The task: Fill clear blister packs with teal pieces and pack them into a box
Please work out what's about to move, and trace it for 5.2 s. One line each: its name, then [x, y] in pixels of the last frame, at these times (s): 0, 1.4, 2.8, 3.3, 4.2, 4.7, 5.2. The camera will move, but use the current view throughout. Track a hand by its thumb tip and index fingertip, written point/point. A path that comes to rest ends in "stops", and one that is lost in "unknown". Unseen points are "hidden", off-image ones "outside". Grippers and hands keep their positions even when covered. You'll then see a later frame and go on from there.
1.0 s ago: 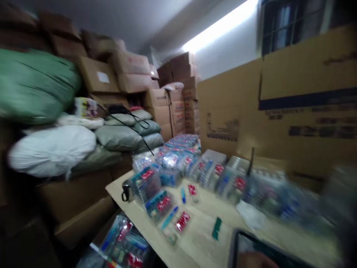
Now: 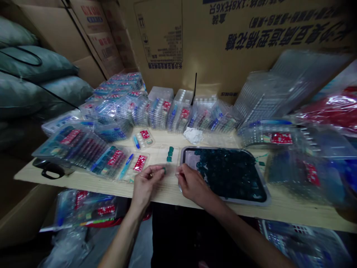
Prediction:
small teal piece: [164, 169] [169, 157] stops
left hand: [165, 170]/[164, 167] [169, 161]/[173, 157] [202, 164]/[202, 159] [207, 162]/[203, 157] [201, 157]/[203, 154] [207, 156]/[203, 150] [207, 161]/[205, 156]
right hand: [179, 177]/[176, 178] [223, 170]/[214, 164] [205, 164]/[203, 165] [207, 163]/[205, 163] [255, 157]/[249, 154] [211, 159]/[206, 155] [206, 162]/[205, 161]

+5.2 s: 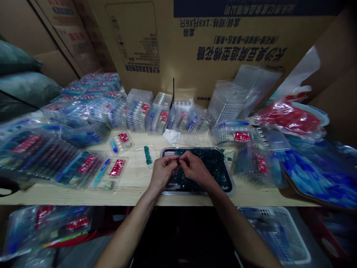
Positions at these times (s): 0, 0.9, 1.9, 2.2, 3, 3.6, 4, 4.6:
clear blister tray for teal pieces: [142, 160] [142, 161] [141, 162] [141, 162] [140, 163] [140, 160] [135, 164] [128, 170]
blister pack with blue tube and red packet: [110, 173] [110, 173] [110, 173] [110, 173] [110, 173] [110, 177] [130, 172] [130, 171]
small teal piece: [147, 153] [147, 153] [147, 153] [146, 154] [142, 156] [142, 153] [134, 159] [121, 168]
small teal piece: [149, 160] [149, 160] [149, 160] [148, 161] [145, 162] [145, 160] [137, 165] [123, 173]
small teal piece: [178, 160] [150, 167] [146, 166] [147, 166] [149, 167] [150, 165] hidden hidden
left hand: [180, 161]/[180, 157] [150, 169]/[153, 169] [147, 172]/[148, 163] [153, 174]/[156, 172] [137, 175]/[133, 166] [100, 191]/[103, 182] [115, 187]/[118, 179] [115, 177]/[116, 171]
right hand: [180, 162]/[180, 162] [172, 170]/[168, 171] [159, 160]/[151, 159] [151, 165]/[145, 165] [149, 159]/[150, 155] [146, 158]/[145, 155] unknown

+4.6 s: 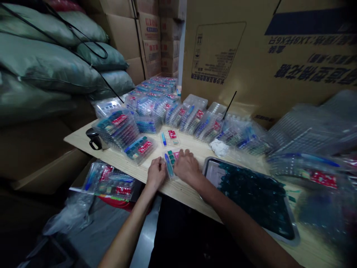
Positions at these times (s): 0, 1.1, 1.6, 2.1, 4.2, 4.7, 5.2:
clear blister tray for teal pieces: [175, 162] [152, 147] [165, 137] [181, 156] [145, 142] [145, 142] hidden
blister pack with blue tube and red packet: [175, 163] [152, 147] [165, 137] [181, 156] [153, 143] [155, 143] [152, 142]
short stack of filled blister packs: [141, 150] [135, 148] [144, 150] [146, 152] [152, 146] [154, 146] [151, 145]
small teal piece: [172, 158] [150, 141] [164, 131] [178, 149] hidden hidden hidden
small teal piece: [173, 162] [149, 148] [161, 137] [178, 156] hidden hidden hidden
small teal piece: hidden [147, 155] [159, 142] [177, 165] hidden hidden hidden
left hand: [164, 163]/[164, 158] [134, 152]/[135, 150] [149, 154]/[140, 145] [150, 161]/[143, 152] [148, 153]/[140, 135] [149, 153]/[142, 137] [152, 149]/[146, 136]
right hand: [176, 162]/[179, 154] [156, 147]/[157, 144] [169, 139]/[170, 135] [187, 157]/[187, 153] [170, 196]/[167, 191] stops

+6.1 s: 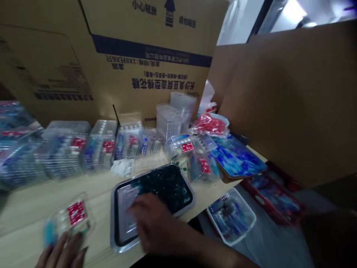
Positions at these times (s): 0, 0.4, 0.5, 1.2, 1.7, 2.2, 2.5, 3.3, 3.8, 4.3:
empty clear blister tray: [204, 143] [209, 139] [209, 140] [126, 188] [100, 218] [96, 220] [98, 218] [98, 216] [87, 218] [82, 223]
right hand: [135, 231]/[123, 218] [213, 142]/[213, 140] [214, 141]/[216, 142] [151, 179]/[151, 177] [117, 211]/[113, 189] [116, 215]/[107, 196] [117, 215]/[109, 195] [120, 211]/[112, 195] [106, 220]/[111, 189] [101, 226]/[102, 193]

